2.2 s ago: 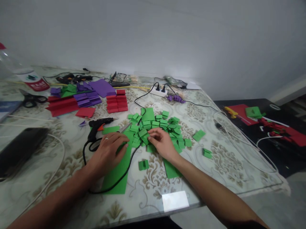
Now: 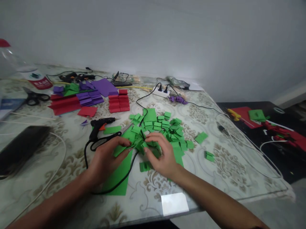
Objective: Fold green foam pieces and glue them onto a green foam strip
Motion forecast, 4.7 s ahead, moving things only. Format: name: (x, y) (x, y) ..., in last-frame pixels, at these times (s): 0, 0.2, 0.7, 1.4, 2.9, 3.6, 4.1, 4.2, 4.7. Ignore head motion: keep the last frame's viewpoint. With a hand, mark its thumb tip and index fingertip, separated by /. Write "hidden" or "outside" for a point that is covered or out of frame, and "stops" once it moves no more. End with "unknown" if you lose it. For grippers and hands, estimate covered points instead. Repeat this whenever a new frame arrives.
folded green foam piece: (138, 143) (138, 147) (137, 151) (140, 152) (133, 145) (139, 146) (138, 148) (138, 148) (139, 150)
left hand: (128, 147)/(128, 146) (130, 151)/(130, 151) (134, 156)/(135, 153) (136, 157)/(138, 155) (131, 144)/(129, 143) (136, 152)/(133, 150) (136, 152)/(132, 153) (135, 152)/(132, 153) (136, 152)/(135, 155)
right hand: (147, 148)/(146, 143) (142, 154)/(142, 150) (142, 152)/(145, 153) (143, 150)/(141, 150) (155, 134)/(156, 134) (141, 148)/(143, 145) (139, 152)/(143, 150) (138, 154)/(142, 151) (138, 154)/(140, 151)

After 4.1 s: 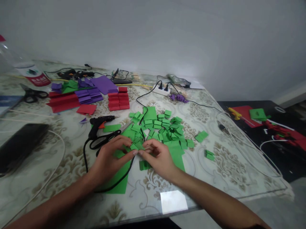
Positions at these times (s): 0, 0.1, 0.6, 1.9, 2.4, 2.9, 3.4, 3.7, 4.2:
folded green foam piece: (137, 146) (137, 147) (139, 148) (139, 151) (128, 140) (121, 132) (127, 157) (126, 155) (130, 151)
folded green foam piece: hidden hidden hidden hidden hidden hidden (139, 142) (139, 140) (146, 140)
left hand: (135, 151)/(132, 152) (134, 151)/(132, 152) (136, 151)/(134, 154) (136, 154)/(136, 146) (130, 145)/(128, 143) (124, 134)/(121, 130) (126, 160)/(127, 157) (125, 157)/(124, 154) (97, 120)/(86, 125)
right hand: (138, 151)/(142, 148) (138, 152)/(141, 150) (138, 152)/(140, 150) (140, 149)/(141, 147) (159, 127)/(159, 124) (148, 134)/(151, 136) (143, 151)/(142, 139) (147, 146)/(138, 136) (149, 137)/(146, 135)

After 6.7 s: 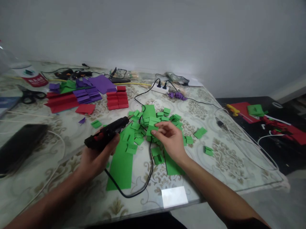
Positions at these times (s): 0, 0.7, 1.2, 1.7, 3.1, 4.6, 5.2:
black hot glue gun: (106, 134) (111, 133) (114, 133) (120, 137) (120, 142) (129, 142) (129, 142)
folded green foam piece: (153, 127) (151, 134) (152, 129) (142, 146) (148, 133) (148, 136) (151, 131)
right hand: (152, 131)/(156, 126) (153, 133)/(150, 131) (147, 138)/(159, 128) (137, 153)/(148, 141) (148, 133)/(148, 135) (148, 137)/(147, 136) (152, 129)/(151, 132)

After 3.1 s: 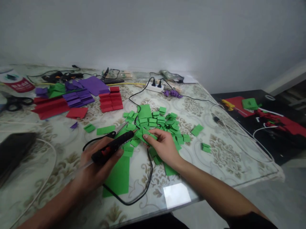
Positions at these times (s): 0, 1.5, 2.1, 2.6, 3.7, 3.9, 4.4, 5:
black hot glue gun: (111, 148) (122, 147) (122, 148) (123, 147) (92, 125) stops
folded green foam piece: (128, 151) (128, 151) (128, 151) (128, 151) (128, 151) (128, 151) (128, 151) (126, 144)
left hand: (120, 150)/(117, 151) (123, 151)/(117, 157) (121, 152)/(119, 154) (123, 151)/(117, 158) (101, 125)/(94, 141) (99, 123)/(92, 139) (111, 137)/(107, 135) (119, 145)/(119, 143)
right hand: (143, 135)/(144, 137) (144, 139)/(143, 138) (147, 131)/(147, 133) (146, 132)/(146, 134) (145, 133)/(145, 134) (144, 136)/(146, 134) stops

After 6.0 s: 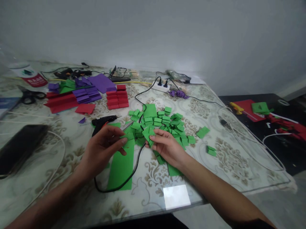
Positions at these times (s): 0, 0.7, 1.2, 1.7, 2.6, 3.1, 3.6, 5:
folded green foam piece: (128, 135) (133, 141) (138, 149) (139, 149) (139, 149) (138, 148) (138, 149) (140, 155)
folded green foam piece: (149, 134) (143, 140) (142, 138) (140, 141) (139, 143) (138, 143) (138, 143) (140, 145)
left hand: (128, 140)/(122, 136) (133, 144)/(129, 135) (136, 147)/(131, 145) (136, 144)/(130, 143) (134, 144)/(121, 146) (133, 144)/(121, 147) (132, 144)/(120, 146) (131, 143)/(121, 142)
right hand: (151, 137)/(153, 132) (143, 142)/(149, 140) (142, 143)/(145, 141) (145, 144)/(139, 142) (146, 147)/(137, 142) (147, 147)/(137, 145) (139, 157)/(138, 144) (140, 149)/(142, 151)

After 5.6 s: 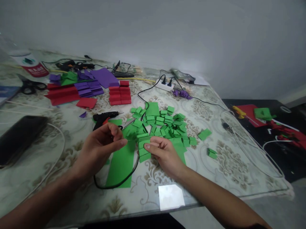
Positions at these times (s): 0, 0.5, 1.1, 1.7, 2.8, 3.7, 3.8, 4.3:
folded green foam piece: (144, 155) (143, 155) (140, 153) (135, 152) (142, 152) (139, 154) stops
folded green foam piece: (144, 142) (142, 142) (139, 145) (136, 148) (143, 148) (139, 149) stops
left hand: (126, 141)/(115, 137) (117, 130)/(114, 123) (124, 135)/(122, 132) (137, 155)/(137, 143) (137, 152)/(140, 152) (136, 151)/(140, 150) (136, 152)/(140, 150) (137, 161)/(141, 147)
right hand: (144, 146)/(159, 150) (144, 150)/(147, 144) (141, 152)/(142, 147) (140, 154)/(138, 150) (143, 151)/(141, 146) (141, 150)/(138, 150) (141, 150)/(138, 150) (138, 155)/(141, 148)

